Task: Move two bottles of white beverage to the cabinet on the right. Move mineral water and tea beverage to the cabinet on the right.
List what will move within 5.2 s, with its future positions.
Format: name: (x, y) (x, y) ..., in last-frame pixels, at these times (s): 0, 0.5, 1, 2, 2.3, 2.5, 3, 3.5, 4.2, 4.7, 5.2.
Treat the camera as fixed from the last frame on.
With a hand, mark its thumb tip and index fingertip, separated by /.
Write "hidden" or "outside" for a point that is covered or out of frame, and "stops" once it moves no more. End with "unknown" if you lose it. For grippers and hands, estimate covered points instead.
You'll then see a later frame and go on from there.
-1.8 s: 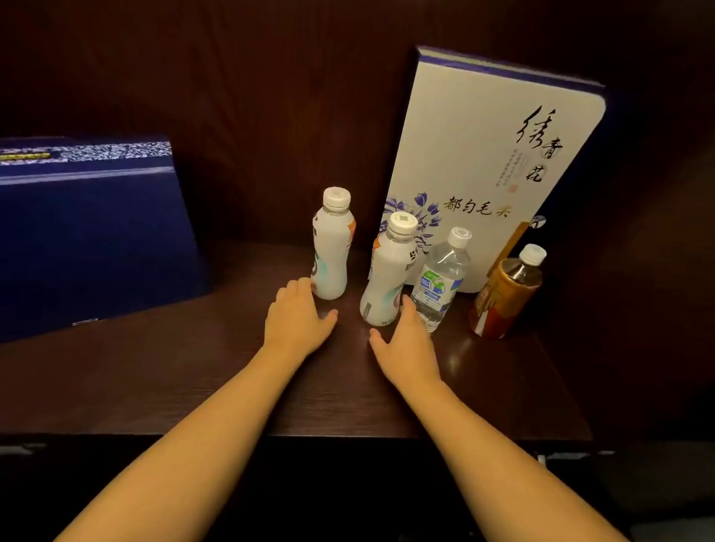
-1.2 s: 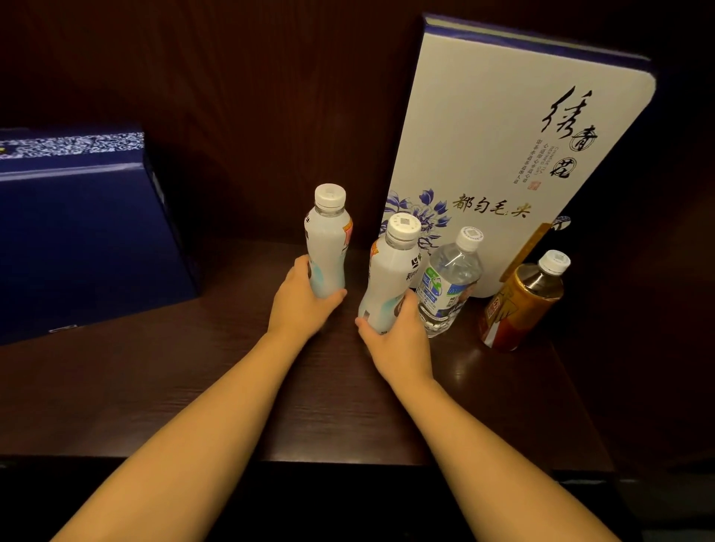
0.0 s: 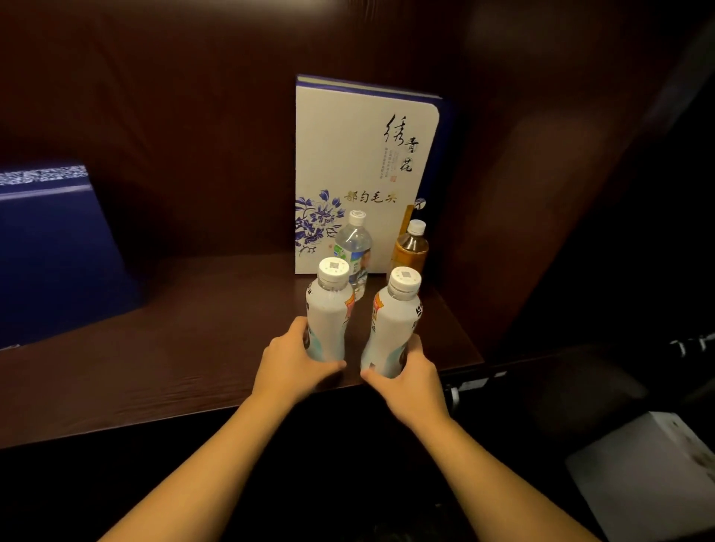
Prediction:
white beverage bottle: (328, 313) (477, 363) (621, 386) (553, 296) (554, 294) (551, 296) (561, 300) stops
white beverage bottle: (392, 322) (532, 371) (684, 397) (603, 298) (601, 292) (602, 291) (604, 291) (616, 291) stops
left hand: (348, 366)/(319, 331) (502, 425)/(453, 376) (644, 454)/(584, 394) (562, 335)/(526, 310) (561, 335)/(521, 308) (559, 336)/(521, 314) (567, 341)/(527, 318) (567, 372)/(548, 366) (397, 334)/(383, 327) (359, 290)/(326, 281) (372, 275)/(340, 256)
right hand: (362, 373)/(393, 338) (505, 429)/(529, 381) (645, 454)/(667, 409) (579, 337)/(595, 310) (579, 332)/(593, 304) (588, 334)/(589, 303) (598, 335)/(596, 306) (606, 358)/(600, 345) (458, 319)/(455, 318) (404, 283)/(426, 260) (393, 270)/(418, 249)

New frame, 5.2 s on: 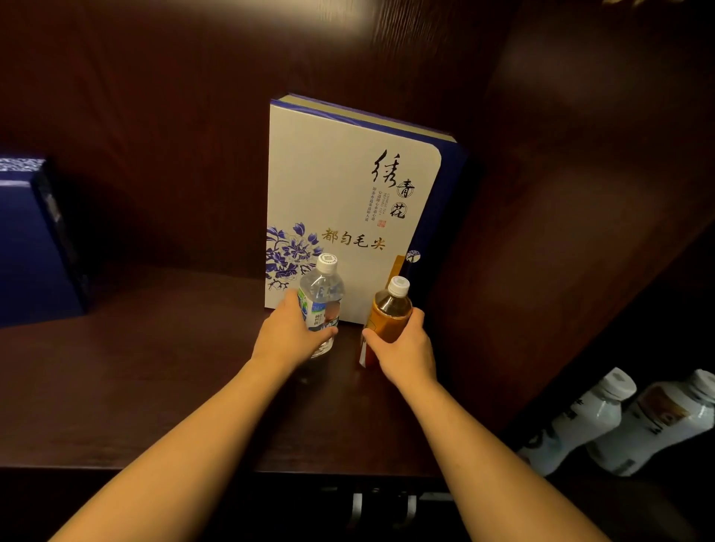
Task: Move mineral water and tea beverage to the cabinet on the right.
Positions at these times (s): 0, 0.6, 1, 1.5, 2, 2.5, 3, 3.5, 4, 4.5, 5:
clear mineral water bottle: (320, 304) (321, 357) (355, 445) outside outside outside (705, 428) (699, 422) (698, 412) (693, 411) (690, 418)
amber tea bottle: (385, 321) (397, 370) (442, 477) outside outside outside outside outside outside outside outside
left hand: (338, 330)/(309, 300) (349, 385)/(306, 354) (401, 486)/(339, 452) outside outside outside outside/(703, 417) outside/(708, 414) outside outside/(714, 411) outside/(703, 473)
right hand: (364, 329)/(403, 308) (375, 389)/(412, 355) (418, 511)/(446, 442) outside outside outside outside outside outside outside outside

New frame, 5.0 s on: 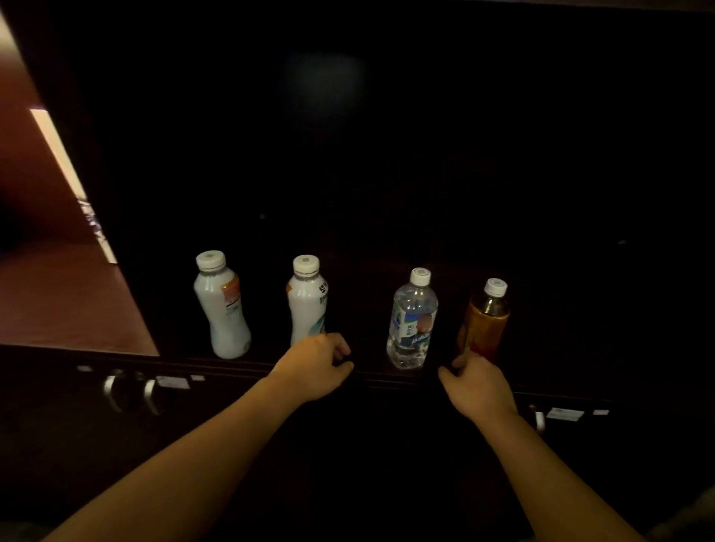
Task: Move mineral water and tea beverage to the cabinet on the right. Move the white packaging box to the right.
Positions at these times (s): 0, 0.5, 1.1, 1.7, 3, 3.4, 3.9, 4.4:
white floral packaging box: (74, 184) (74, 184) (74, 184) (74, 184) (107, 201) (82, 202) (54, 203) (20, 210)
left hand: (350, 363)/(347, 350) (170, 378)/(170, 372) outside (71, 302)/(67, 295) (108, 279)/(98, 260) (90, 293)/(81, 270) (66, 308)/(59, 282) (38, 325)/(34, 297)
right hand: (441, 366)/(452, 367) (266, 363)/(278, 364) (52, 343)/(63, 347) (151, 292)/(168, 286) (175, 276)/(209, 263) (160, 288)/(196, 277) (144, 306)/(182, 294) (128, 321)/(165, 310)

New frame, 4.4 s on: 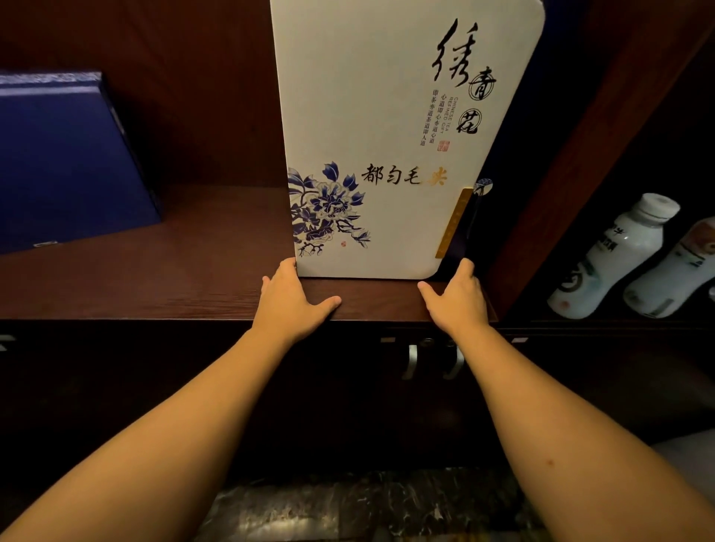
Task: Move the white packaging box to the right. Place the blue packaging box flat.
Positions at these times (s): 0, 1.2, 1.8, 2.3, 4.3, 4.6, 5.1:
white floral packaging box: (402, 140) (170, 108) stops
blue packaging box: (69, 164) (69, 164) (69, 164) (69, 164) (124, 225) (117, 228) (108, 227)
left hand: (339, 295)/(299, 259) (301, 328)/(284, 293) outside outside (17, 141)/(24, 87) outside/(4, 102) outside
right hand: (422, 283)/(458, 267) (417, 316)/(440, 298) (148, 257)/(167, 251) outside/(10, 93) outside outside outside/(61, 96)

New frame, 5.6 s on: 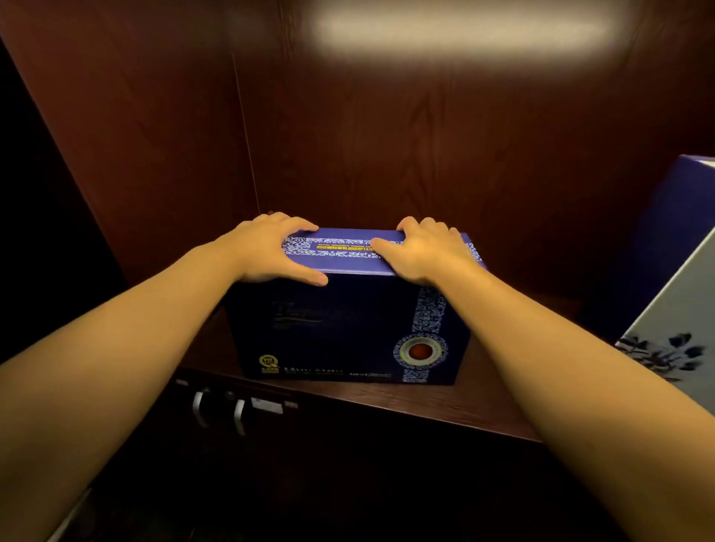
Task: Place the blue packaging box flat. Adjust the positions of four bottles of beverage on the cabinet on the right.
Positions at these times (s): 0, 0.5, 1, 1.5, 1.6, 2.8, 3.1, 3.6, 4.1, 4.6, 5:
blue packaging box: (352, 310) (338, 313) (338, 310) (326, 303) stops
left hand: (325, 278)/(318, 229) (295, 272)/(300, 225) (286, 268)/(294, 221) (296, 279)/(290, 235) (304, 296)/(295, 247) outside outside outside outside outside outside
right hand: (375, 241)/(401, 230) (354, 242)/(390, 230) (346, 240)/(383, 230) (341, 256)/(352, 256) (357, 279)/(362, 265) outside outside outside outside outside outside

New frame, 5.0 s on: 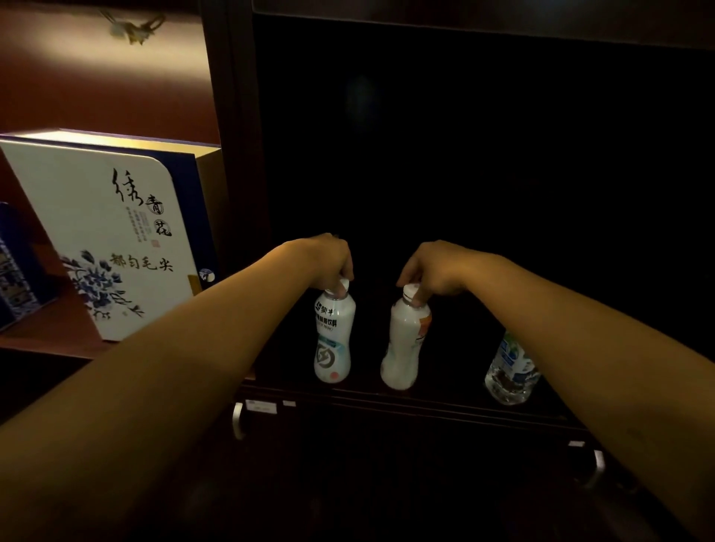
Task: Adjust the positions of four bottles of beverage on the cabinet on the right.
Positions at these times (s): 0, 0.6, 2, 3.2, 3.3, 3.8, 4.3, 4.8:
white beverage bottle: (333, 333) (335, 333) (325, 325) (430, 323) stops
white beverage bottle: (406, 338) (403, 339) (393, 329) (566, 362) stops
clear mineral water bottle: (514, 367) (514, 367) (514, 367) (550, 361) (545, 360) (529, 355) stops
amber tea bottle: (617, 341) (617, 341) (617, 341) (584, 369) (585, 369) (583, 365) (573, 363) (570, 363)
left hand: (346, 292)/(352, 274) (348, 291)/(350, 274) (352, 289)/(351, 274) (574, 324)/(554, 300) (561, 323)/(549, 303) (527, 322)/(540, 302) (543, 325)/(531, 305) (546, 329)/(528, 308)
right hand: (413, 307)/(401, 283) (401, 296)/(424, 294) (411, 306)/(411, 282) (599, 318)/(612, 313) (601, 318)/(620, 315) (607, 321)/(614, 320) (601, 324)/(595, 313) (600, 326)/(592, 311)

